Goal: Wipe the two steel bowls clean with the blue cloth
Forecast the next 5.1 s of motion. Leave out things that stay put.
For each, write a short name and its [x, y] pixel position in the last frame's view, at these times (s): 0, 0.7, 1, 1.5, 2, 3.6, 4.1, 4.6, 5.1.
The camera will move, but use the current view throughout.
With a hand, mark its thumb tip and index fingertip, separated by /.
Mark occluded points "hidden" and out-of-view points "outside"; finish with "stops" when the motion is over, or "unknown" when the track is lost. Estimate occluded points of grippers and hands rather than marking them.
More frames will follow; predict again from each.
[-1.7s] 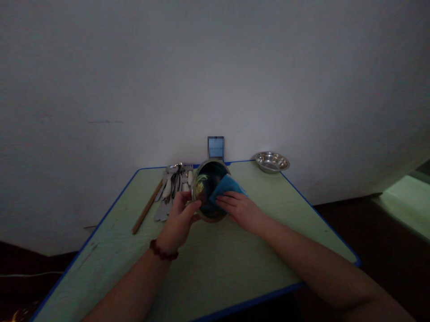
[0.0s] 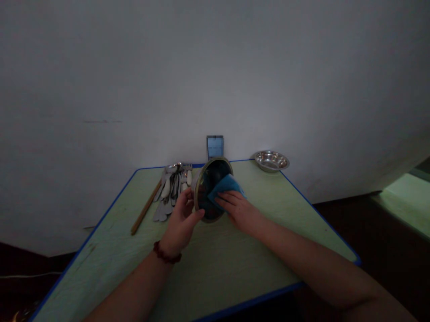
left hand: [204, 207]/[198, 189] [204, 208]/[198, 189] [204, 208]/[197, 189] [205, 208]/[197, 189] [207, 209]/[198, 190] [212, 213]/[202, 191] [206, 211]/[196, 188] [202, 206]/[194, 184] [198, 201]/[196, 186]
right hand: [226, 210]/[212, 200] [225, 213]/[212, 203] [226, 215]/[211, 203] [224, 215]/[210, 203] [223, 216]/[210, 203] [220, 220]/[209, 206] [220, 219]/[209, 207] stops

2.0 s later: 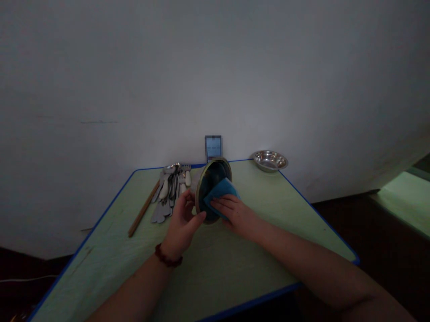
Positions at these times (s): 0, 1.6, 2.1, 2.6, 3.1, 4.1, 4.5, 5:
left hand: [205, 211]/[196, 191] [210, 215]/[199, 192] [204, 213]/[194, 189] [200, 207]/[192, 185] [195, 202]/[194, 187] [196, 202]/[197, 189] [199, 206]/[200, 192] [200, 210]/[198, 192]

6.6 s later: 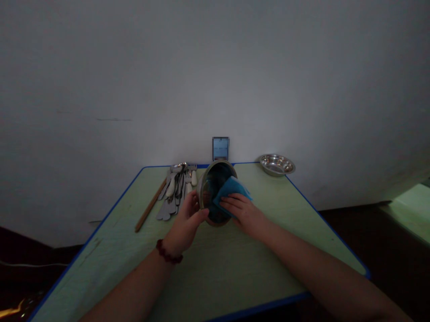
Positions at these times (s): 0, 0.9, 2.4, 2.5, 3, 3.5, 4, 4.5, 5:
left hand: [209, 208]/[206, 191] [212, 211]/[206, 191] [217, 213]/[209, 193] [217, 214]/[209, 194] [219, 215]/[209, 195] [222, 216]/[209, 197] [222, 217]/[208, 196] stops

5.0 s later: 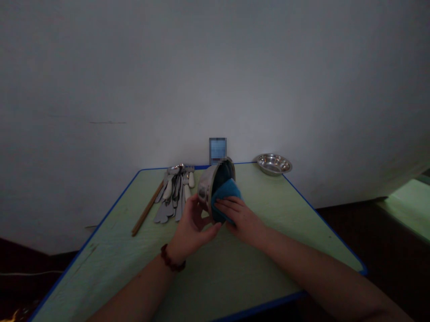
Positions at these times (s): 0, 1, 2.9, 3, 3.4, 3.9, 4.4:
deep steel bowl: [216, 191] [214, 197] [213, 204] [213, 204] [214, 202] [215, 200] [216, 198]
left hand: [219, 223]/[205, 199] [208, 214]/[204, 189] unknown
right hand: [226, 220]/[212, 206] [222, 221]/[212, 211] [226, 220]/[216, 213] [226, 220]/[216, 214] [227, 216]/[216, 210] [228, 215]/[217, 208] [228, 215]/[216, 207]

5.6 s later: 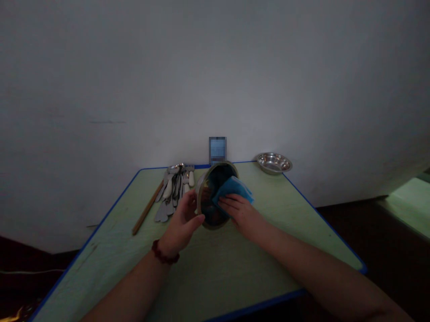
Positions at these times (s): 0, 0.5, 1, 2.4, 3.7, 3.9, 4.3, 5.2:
left hand: [205, 215]/[204, 190] [207, 216]/[202, 191] [210, 219]/[205, 192] [216, 223]/[206, 196] [218, 225]/[207, 196] [219, 225]/[206, 196] [220, 227]/[206, 195] [220, 233]/[205, 190]
right hand: [228, 212]/[215, 204] [227, 214]/[213, 204] [227, 212]/[215, 203] [228, 220]/[211, 204] [222, 223]/[208, 207] stops

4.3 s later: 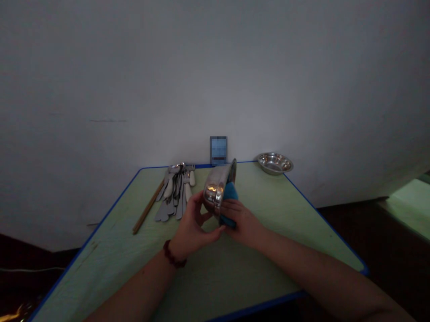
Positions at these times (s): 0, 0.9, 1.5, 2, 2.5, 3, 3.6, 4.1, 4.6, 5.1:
deep steel bowl: [220, 191] [218, 191] [214, 201] [215, 203] [216, 203] [218, 204] [218, 203] [218, 200] stops
left hand: [223, 227]/[209, 195] [223, 233]/[208, 190] [194, 208]/[205, 186] [201, 202]/[203, 193] [203, 208]/[206, 190] [206, 209]/[208, 193] [208, 214]/[209, 193] [208, 214]/[208, 191] [210, 216]/[208, 190] [210, 218]/[207, 191]
right hand: [221, 226]/[209, 208] [223, 226]/[208, 209] [224, 225]/[209, 214] [222, 224]/[213, 216] [226, 220]/[215, 214] [227, 219]/[216, 213] [229, 217]/[218, 210] stops

